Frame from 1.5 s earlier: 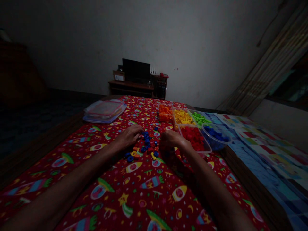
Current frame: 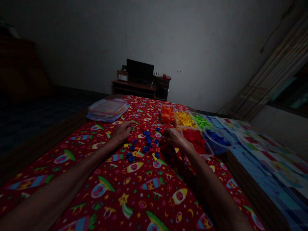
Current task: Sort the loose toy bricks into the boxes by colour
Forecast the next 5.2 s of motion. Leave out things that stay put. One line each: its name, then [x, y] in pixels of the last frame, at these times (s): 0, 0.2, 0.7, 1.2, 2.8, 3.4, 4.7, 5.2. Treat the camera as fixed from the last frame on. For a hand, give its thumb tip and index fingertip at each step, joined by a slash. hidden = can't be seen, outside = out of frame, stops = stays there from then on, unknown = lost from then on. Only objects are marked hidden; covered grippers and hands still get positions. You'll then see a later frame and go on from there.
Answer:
left hand: [131, 127]/[136, 124] [147, 132]/[153, 130] [159, 142]/[161, 142] [156, 149]/[156, 153] [160, 103]/[158, 105] [133, 127]/[136, 126] [131, 128]/[136, 130] [131, 128]/[136, 130]
right hand: [164, 137]/[164, 140] [166, 137]/[163, 135] [172, 135]/[169, 138] [172, 132]/[169, 134] [170, 134]/[166, 135] [174, 129]/[169, 130] [166, 112]/[168, 112] unknown

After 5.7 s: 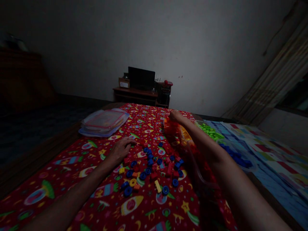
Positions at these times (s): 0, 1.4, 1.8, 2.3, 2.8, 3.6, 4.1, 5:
long yellow brick: [158, 186] [158, 186] [158, 183] hidden hidden [162, 158] hidden hidden
small yellow brick: [122, 170] hidden hidden hidden hidden [159, 161] hidden hidden
left hand: [131, 145]/[136, 145] [137, 161]/[141, 150] [133, 173]/[135, 173] [136, 181]/[134, 179] unknown
right hand: [169, 117]/[170, 117] [170, 165]/[167, 167] [159, 178]/[160, 175] [156, 182]/[154, 179] [155, 173]/[151, 172] [163, 161]/[159, 161] [194, 126]/[194, 123] [152, 177]/[153, 176]

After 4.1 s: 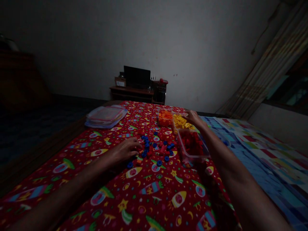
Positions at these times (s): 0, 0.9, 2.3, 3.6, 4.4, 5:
left hand: [139, 152]/[142, 150] [137, 141]/[135, 141] [166, 114]/[164, 114] unknown
right hand: [182, 117]/[183, 115] [148, 155]/[149, 156] [142, 162]/[144, 159] [143, 161]/[144, 159] [149, 158]/[147, 154] unknown

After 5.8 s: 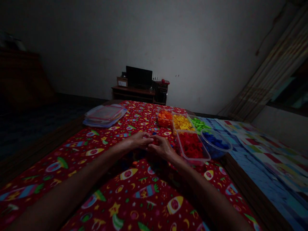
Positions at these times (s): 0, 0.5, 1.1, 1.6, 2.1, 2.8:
left hand: [156, 141]/[152, 142] [159, 138]/[159, 133] [137, 141]/[139, 138] [126, 166]/[132, 154] [137, 153]/[140, 149] [154, 146]/[153, 141]
right hand: [149, 145]/[147, 140] [157, 139]/[154, 138] [197, 136]/[192, 135] [178, 133]/[175, 136] [161, 146]/[159, 150] [152, 136]/[149, 141]

